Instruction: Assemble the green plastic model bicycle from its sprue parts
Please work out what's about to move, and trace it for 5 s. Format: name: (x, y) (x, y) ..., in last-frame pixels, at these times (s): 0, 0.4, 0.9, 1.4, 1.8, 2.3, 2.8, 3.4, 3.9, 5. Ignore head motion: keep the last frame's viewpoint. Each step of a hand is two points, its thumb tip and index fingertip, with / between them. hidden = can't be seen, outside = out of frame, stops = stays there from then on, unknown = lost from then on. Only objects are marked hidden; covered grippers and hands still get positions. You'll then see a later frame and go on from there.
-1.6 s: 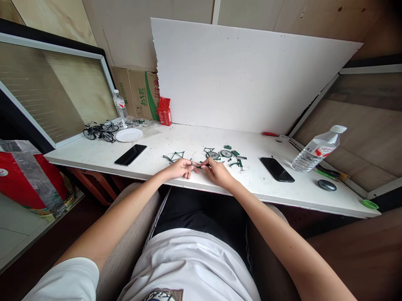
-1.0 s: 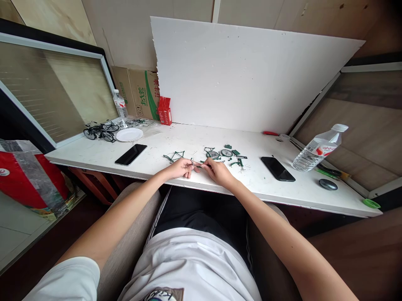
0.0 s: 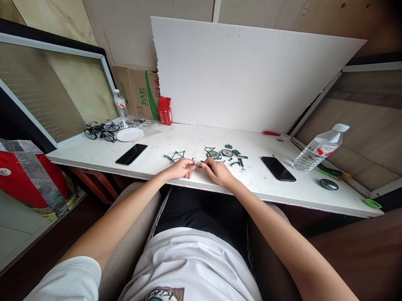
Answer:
tiny green and silver bicycle part: (193, 161) (193, 160) (193, 160) (193, 161) (193, 161) (192, 161) (192, 157) (192, 153) (192, 152) (195, 155)
left hand: (200, 167)/(201, 169) (200, 166)/(202, 167) (199, 167)/(202, 167) (199, 168)/(203, 168) (200, 168)/(202, 167) (199, 167)/(202, 167) (193, 160)/(200, 158) (190, 160)/(204, 156) (190, 159)/(205, 153) (186, 165)/(210, 160)
right hand: (204, 165)/(205, 168) (204, 166)/(206, 167) (204, 165)/(207, 168) (204, 165)/(209, 169) (203, 167)/(204, 167) (202, 165)/(206, 168) (201, 160)/(203, 165) (202, 161)/(201, 170) (201, 157)/(202, 169) (204, 161)/(204, 173)

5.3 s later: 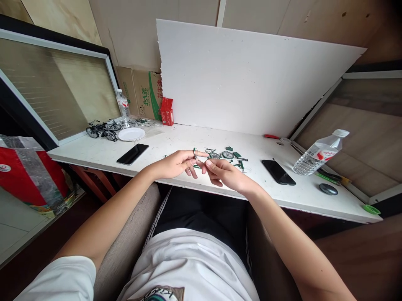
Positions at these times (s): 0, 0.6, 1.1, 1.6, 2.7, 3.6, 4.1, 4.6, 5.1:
small thin screwdriver: (202, 162) (214, 160) (215, 160) (217, 161) stops
tiny green and silver bicycle part: (195, 153) (201, 161) (203, 155) stops
left hand: (200, 162)/(210, 158) (203, 171)/(201, 172) (202, 160)/(203, 153) (202, 157)/(207, 152) (202, 156)/(203, 152) (202, 155)/(203, 154) (202, 157)/(204, 150) (201, 157)/(204, 154) (201, 157)/(203, 155)
right hand: (206, 160)/(205, 173) (201, 164)/(207, 164) (208, 159)/(209, 156) (211, 158)/(210, 153) (213, 158)/(211, 156) stops

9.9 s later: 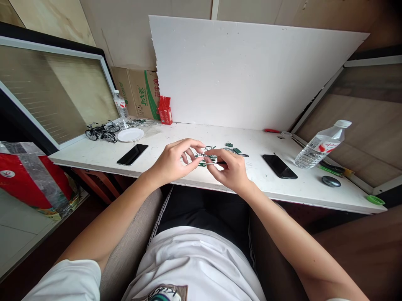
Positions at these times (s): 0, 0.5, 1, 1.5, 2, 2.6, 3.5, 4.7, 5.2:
green model bicycle frame: hidden hidden hidden hidden hidden hidden hidden (179, 154) (187, 150)
left hand: (201, 159)/(204, 148) (202, 156)/(203, 149) (202, 155)/(204, 153) (204, 156)/(202, 151) (204, 156)/(203, 154) (203, 156)/(203, 153) (209, 156)/(202, 154) (175, 162)/(177, 158) (189, 157)/(188, 153)

